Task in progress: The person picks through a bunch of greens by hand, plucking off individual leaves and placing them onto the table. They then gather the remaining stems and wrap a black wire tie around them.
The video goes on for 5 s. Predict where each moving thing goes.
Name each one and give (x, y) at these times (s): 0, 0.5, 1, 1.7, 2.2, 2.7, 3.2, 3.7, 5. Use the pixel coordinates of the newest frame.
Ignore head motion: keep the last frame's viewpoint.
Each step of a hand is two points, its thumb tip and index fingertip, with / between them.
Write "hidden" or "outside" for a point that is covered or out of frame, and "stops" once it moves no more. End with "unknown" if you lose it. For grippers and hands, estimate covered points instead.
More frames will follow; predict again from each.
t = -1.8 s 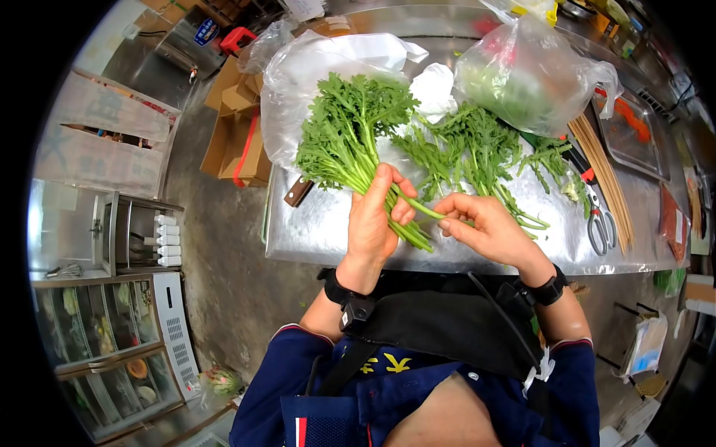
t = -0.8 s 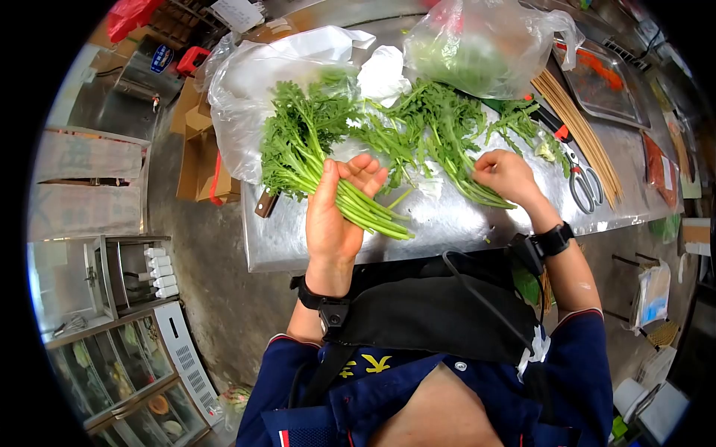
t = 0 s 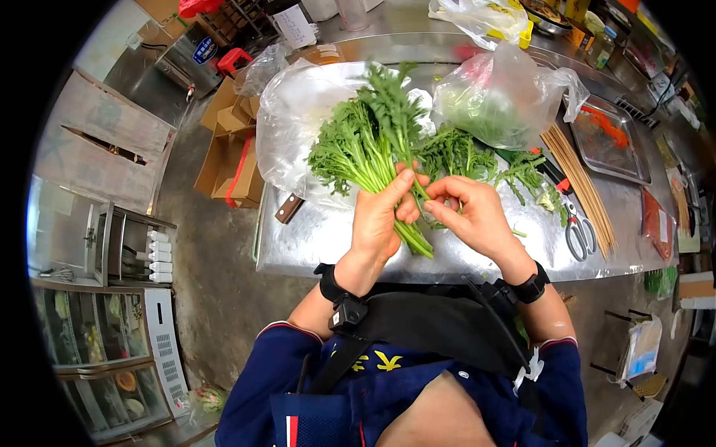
bunch of leafy greens: (364, 162) (357, 143) (354, 151) (343, 145) (345, 139) (355, 135) (372, 129) (375, 134) (363, 135)
leafy green stalk: (397, 134) (382, 147) (375, 146) hidden hidden hidden hidden hidden hidden
leafy green stalk: hidden hidden hidden (374, 136) (377, 142) (389, 138) hidden hidden hidden
left hand: (407, 169)/(413, 163) (378, 140)/(387, 137) (381, 146)/(386, 147) (371, 142)/(381, 139) (375, 149)/(383, 147) (385, 154)/(390, 153) (401, 163)/(405, 160) (379, 158)/(392, 157) (376, 158)/(386, 158)
right hand: (431, 203)/(431, 195) (443, 206)/(441, 187) (445, 184)/(444, 178) (480, 169)/(482, 166) (432, 212)/(441, 228) (455, 178)/(454, 172) (406, 151)/(408, 152) (429, 153)/(425, 157) (482, 93)/(479, 83)

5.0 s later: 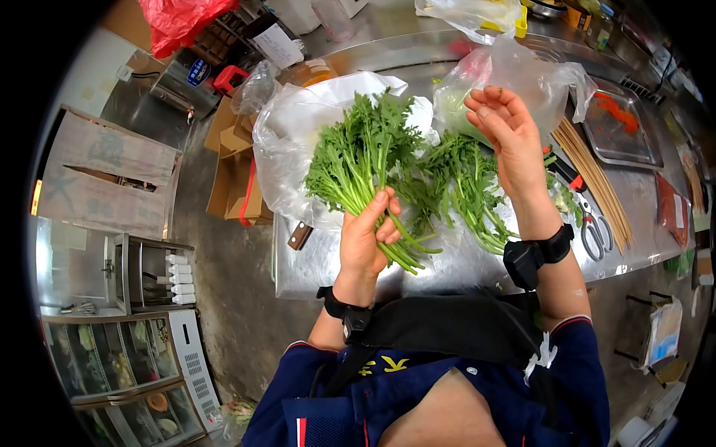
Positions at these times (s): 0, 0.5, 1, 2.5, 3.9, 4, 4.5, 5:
bunch of leafy greens: (360, 168) (367, 163) (367, 166) (348, 173) (386, 181) (383, 179) (394, 179) (409, 181)
left hand: (376, 190)/(387, 189) (397, 195)/(401, 192) (398, 199)/(404, 197) (359, 183)/(375, 181) (420, 204)/(424, 203) (418, 202)/(422, 200) (430, 209)/(426, 204) (442, 222)/(447, 224)
right hand: (482, 108)/(478, 95) (406, 184)/(406, 186) (411, 186)/(408, 196) (505, 212)/(505, 211) (487, 173)/(490, 159) (487, 182)/(491, 161) (465, 158)/(456, 153) (462, 126)/(460, 116)

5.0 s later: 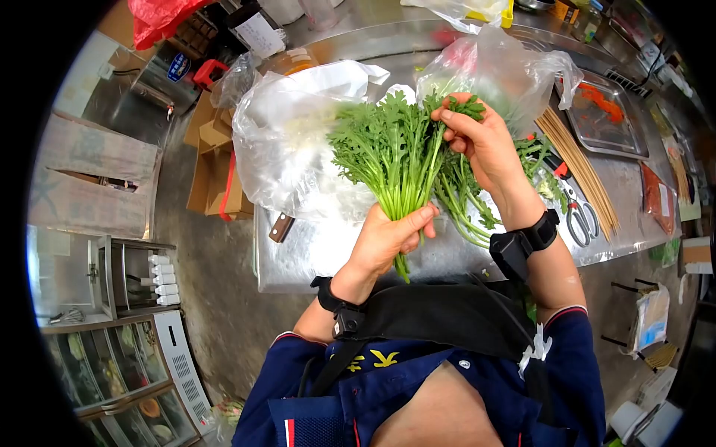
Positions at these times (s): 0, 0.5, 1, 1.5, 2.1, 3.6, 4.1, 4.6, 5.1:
bunch of leafy greens: (394, 165) (369, 161) (362, 157) (349, 163) (357, 165) (337, 167) (323, 163) (329, 156) (332, 151)
leafy green stalk: hidden hidden hidden (465, 172) (412, 119) (364, 159) (343, 156) (362, 142) (368, 146)
left hand: (429, 207)/(433, 208) (402, 183)/(410, 185) (388, 177)/(401, 185) (370, 173)/(381, 179) (396, 172)/(399, 177) (373, 170)/(376, 173) (350, 169)/(358, 169) (370, 173)/(375, 171) (376, 173)/(383, 171)
right hand: (448, 109)/(446, 100) (444, 178)/(441, 175) (437, 203)/(435, 209) (482, 200)/(485, 197) (445, 181)/(447, 176) (422, 217)/(426, 210) (495, 191)/(498, 181) (419, 213)/(424, 227) (431, 205)/(433, 212)

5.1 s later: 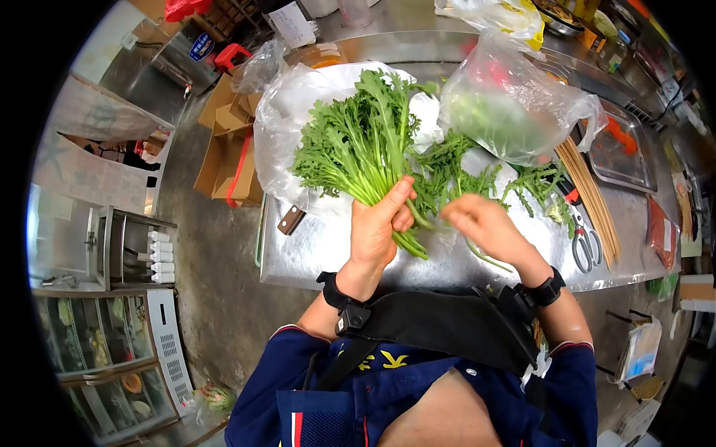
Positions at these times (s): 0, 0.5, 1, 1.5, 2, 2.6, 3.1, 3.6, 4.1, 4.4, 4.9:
bunch of leafy greens: (360, 151) (376, 154) (384, 155) (378, 153) (372, 154) (388, 162) (365, 159) (372, 164) (400, 163) (389, 158) (393, 161)
leafy green stalk: hidden hidden hidden hidden hidden hidden (463, 204) (497, 162) (441, 146) (433, 146) (447, 153)
left hand: (402, 178)/(408, 177) (422, 191)/(424, 179) (410, 190)/(419, 188) (417, 191)/(410, 185) (412, 192)/(410, 191) (402, 193)/(414, 193) (380, 174)/(394, 176) (406, 181)/(411, 177) (444, 200)/(440, 193) (441, 201)/(437, 195) (433, 195)/(432, 188)
right hand: (450, 217)/(449, 223) (428, 183)/(429, 188) (446, 169)/(442, 191) (448, 133)/(448, 145) (464, 116)/(458, 117) (502, 111)/(494, 102) (486, 240)/(490, 232) (496, 207)/(499, 201) (448, 220)/(454, 213) (443, 204)/(454, 197) (448, 182)/(443, 184)

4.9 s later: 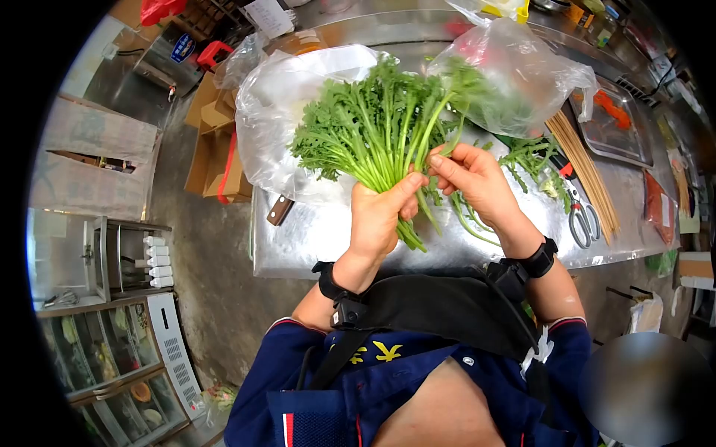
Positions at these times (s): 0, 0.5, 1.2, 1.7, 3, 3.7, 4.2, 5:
bunch of leafy greens: (375, 140) (381, 146) (361, 147) (360, 135) (347, 155) (355, 135) (366, 132) (370, 134)
leafy green stalk: (431, 129) (436, 127) (436, 94) (399, 126) hidden hidden hidden hidden
left hand: (419, 173)/(418, 166) (411, 168)/(418, 164) (400, 165)/(408, 160) (411, 173)/(418, 168) (417, 188)/(415, 168) (415, 182)/(409, 164) (412, 177)/(413, 169) (406, 174)/(412, 162)
right hand: (434, 158)/(430, 161) (430, 153)/(423, 158) (438, 170)/(434, 165) (430, 196)/(429, 190) (411, 181)/(429, 174) (410, 155)/(410, 153) (423, 142)/(421, 148) (421, 142)/(425, 151)

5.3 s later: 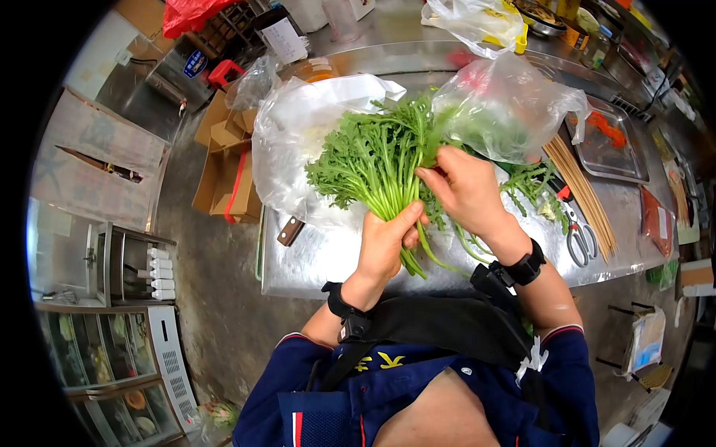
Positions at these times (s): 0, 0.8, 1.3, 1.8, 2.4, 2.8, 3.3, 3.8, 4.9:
bunch of leafy greens: (380, 168) (375, 169) (395, 191) (413, 206) (362, 160) (345, 164) (408, 182) (446, 234) (446, 212)
left hand: (416, 199)/(419, 197) (424, 208)/(422, 186) (432, 223)/(429, 194) (422, 247)/(437, 230) (406, 191)/(413, 186) (402, 195)/(409, 189) (440, 237)/(447, 214) (359, 298)/(364, 284) (412, 250)/(418, 234)
right hand: (425, 171)/(432, 166) (428, 181)/(438, 180) (489, 209)/(498, 178) (515, 136)/(511, 93) (443, 231)/(441, 214) (439, 235)/(433, 224) (442, 242)/(435, 200) (465, 257)/(454, 225) (546, 164)/(539, 129)

